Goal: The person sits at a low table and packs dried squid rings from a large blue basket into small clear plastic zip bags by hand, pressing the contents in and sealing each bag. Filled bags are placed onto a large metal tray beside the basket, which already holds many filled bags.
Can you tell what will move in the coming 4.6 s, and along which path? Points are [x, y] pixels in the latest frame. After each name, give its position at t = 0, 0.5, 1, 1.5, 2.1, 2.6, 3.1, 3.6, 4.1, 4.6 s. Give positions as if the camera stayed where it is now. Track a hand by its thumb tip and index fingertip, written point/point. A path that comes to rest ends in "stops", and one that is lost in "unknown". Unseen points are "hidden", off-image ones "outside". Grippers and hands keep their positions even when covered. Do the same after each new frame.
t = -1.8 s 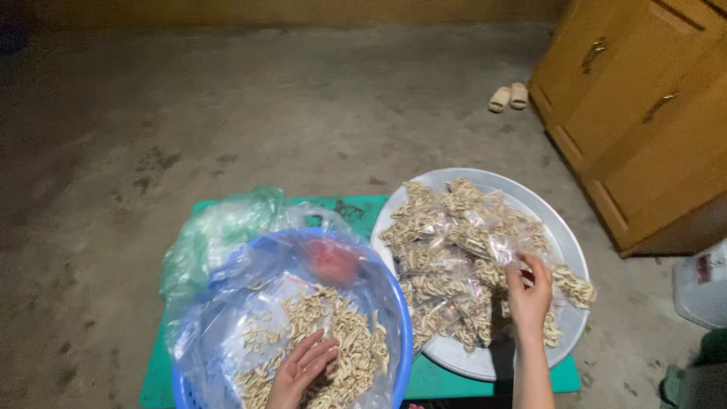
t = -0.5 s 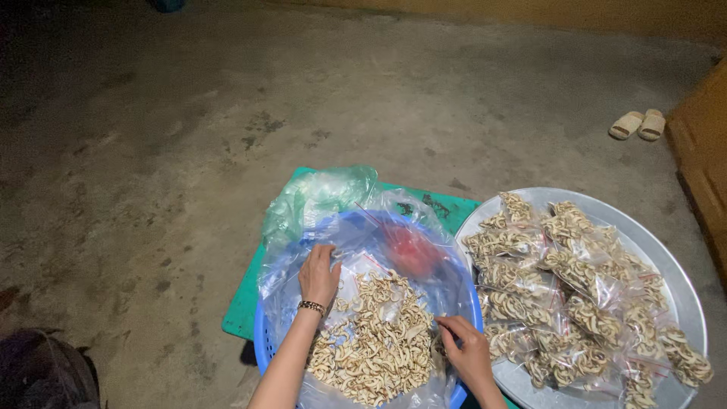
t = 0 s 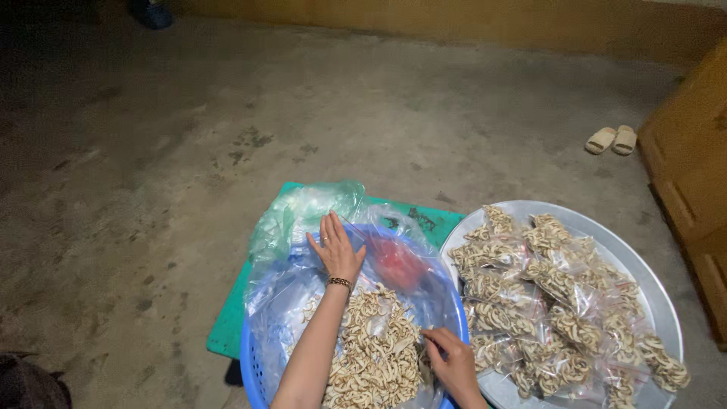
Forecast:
clear zip bag with red seal line: [353, 283] [360, 280] [380, 315] [381, 323] [321, 325] [352, 343] [361, 342] [363, 345] [365, 345] [366, 330]
left hand: [369, 241]/[328, 199] [384, 288]/[350, 243] [389, 340]/[375, 286] [393, 345]/[374, 297] [335, 327]/[319, 295] [369, 354]/[337, 304] [374, 356]/[351, 304] [376, 361]/[354, 308] [372, 361]/[353, 309] [367, 355]/[347, 306]
right hand: [426, 338]/[422, 330] [424, 331]/[417, 324] [391, 316]/[389, 297] [390, 311]/[389, 301] [403, 386]/[403, 324] [408, 345]/[399, 319] [380, 348]/[364, 311] [369, 340]/[365, 315] [372, 344]/[366, 323] [383, 330]/[380, 330]

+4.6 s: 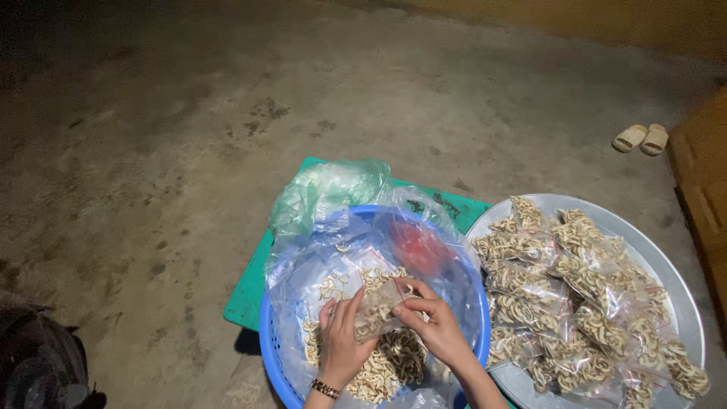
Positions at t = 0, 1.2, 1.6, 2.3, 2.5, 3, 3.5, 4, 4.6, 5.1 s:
clear zip bag with red seal line: [378, 311] [370, 316] [375, 323] [379, 324] [378, 321] [379, 326] [380, 327] [378, 310] [363, 312] [374, 319]
left hand: [377, 336]/[360, 287] [382, 333]/[344, 280] [390, 337]/[366, 291] [389, 334]/[374, 285] [386, 335]/[367, 286] [390, 343]/[369, 288] [395, 339]/[370, 289] [386, 337]/[337, 284] [367, 327]/[371, 316] [386, 344]/[356, 283]
right hand: [397, 314]/[393, 313] [400, 358]/[385, 335] [409, 319]/[404, 298] [392, 345]/[387, 299] [388, 332]/[389, 316] [385, 333]/[386, 298] [384, 346]/[383, 317] [418, 312]/[409, 308] [393, 330]/[384, 314] [384, 331]/[382, 321]

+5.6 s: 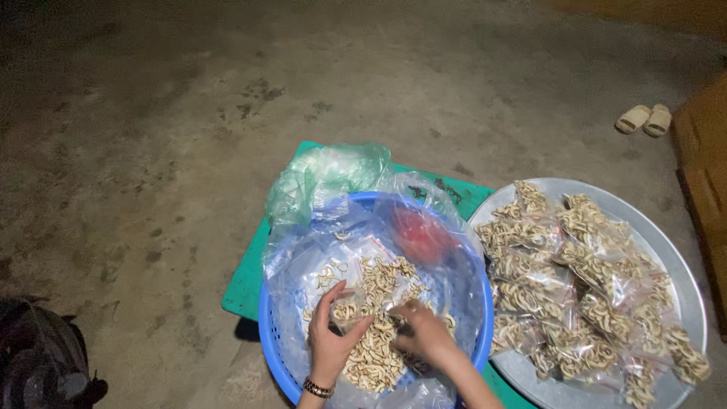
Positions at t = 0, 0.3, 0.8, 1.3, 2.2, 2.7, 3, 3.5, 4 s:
clear zip bag with red seal line: [361, 307] [363, 311] [372, 315] [377, 321] [388, 322] [393, 325] [394, 321] [405, 319] [429, 325]
left hand: [371, 320]/[344, 283] [372, 325]/[347, 288] [383, 335]/[363, 285] [389, 331]/[372, 283] [395, 343]/[383, 303] [389, 339]/[391, 317] [390, 335]/[390, 311] [403, 337]/[398, 305] [413, 351]/[411, 320]
right hand: [397, 343]/[391, 310] [394, 335]/[383, 323] [384, 314]/[380, 288] [378, 334]/[380, 305] [401, 332]/[395, 304] [408, 319]/[402, 323] [413, 327]/[400, 314] [433, 323]/[427, 317] [461, 319]/[456, 318]

